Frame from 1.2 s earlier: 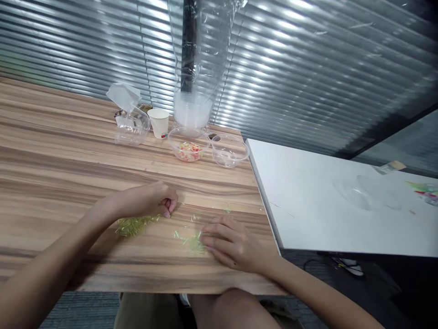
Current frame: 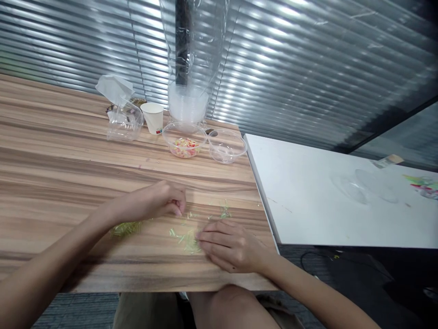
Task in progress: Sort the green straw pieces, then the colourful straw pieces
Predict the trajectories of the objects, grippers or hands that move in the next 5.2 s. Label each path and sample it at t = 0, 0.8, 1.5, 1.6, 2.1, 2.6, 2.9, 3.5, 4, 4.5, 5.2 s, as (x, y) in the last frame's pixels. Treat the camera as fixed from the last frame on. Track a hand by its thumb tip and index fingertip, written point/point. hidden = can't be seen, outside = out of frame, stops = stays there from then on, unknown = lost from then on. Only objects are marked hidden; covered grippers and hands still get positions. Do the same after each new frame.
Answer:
left hand: (182, 208)/(180, 219) (190, 216)/(188, 226) (189, 217)/(192, 231) (189, 218)/(191, 229) (189, 218)/(191, 227) (187, 223)/(191, 234) (187, 223)/(192, 233) (186, 225)/(190, 236) (186, 222)/(189, 233) stops
right hand: (207, 252)/(201, 249) (203, 251)/(194, 244) (203, 252)/(193, 246) (203, 252)/(193, 245) (203, 251)/(194, 245) (202, 250)/(192, 242) stops

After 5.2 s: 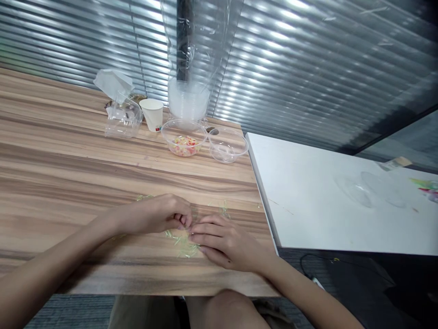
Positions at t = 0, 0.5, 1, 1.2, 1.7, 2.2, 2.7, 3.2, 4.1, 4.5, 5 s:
left hand: (187, 222)/(187, 233) (186, 223)/(187, 234) (186, 222)/(186, 233) (185, 218)/(183, 226) (188, 218)/(179, 222) (185, 216)/(177, 222) (189, 216)/(179, 225) stops

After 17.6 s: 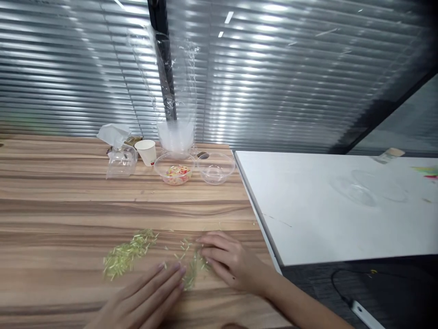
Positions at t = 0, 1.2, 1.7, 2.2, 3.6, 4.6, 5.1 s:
right hand: (210, 261)/(199, 261) (209, 253)/(197, 250) (189, 249)/(189, 253) (191, 242)/(191, 249) (169, 236)/(161, 241) (156, 228)/(147, 229) (233, 242)/(226, 248)

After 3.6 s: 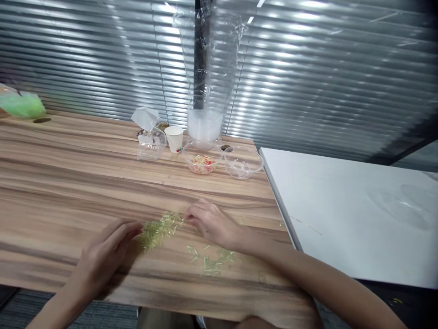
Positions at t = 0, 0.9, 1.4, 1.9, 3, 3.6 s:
left hand: (132, 234)/(139, 232) (143, 228)/(151, 217) (178, 251)/(192, 247) (180, 248)/(179, 257) (218, 236)/(219, 231) (157, 230)/(172, 203)
right hand: (193, 220)/(186, 224) (181, 211)/(172, 211) (262, 237)/(253, 242) (300, 281)/(285, 275) (219, 240)/(212, 239) (240, 238)/(235, 239)

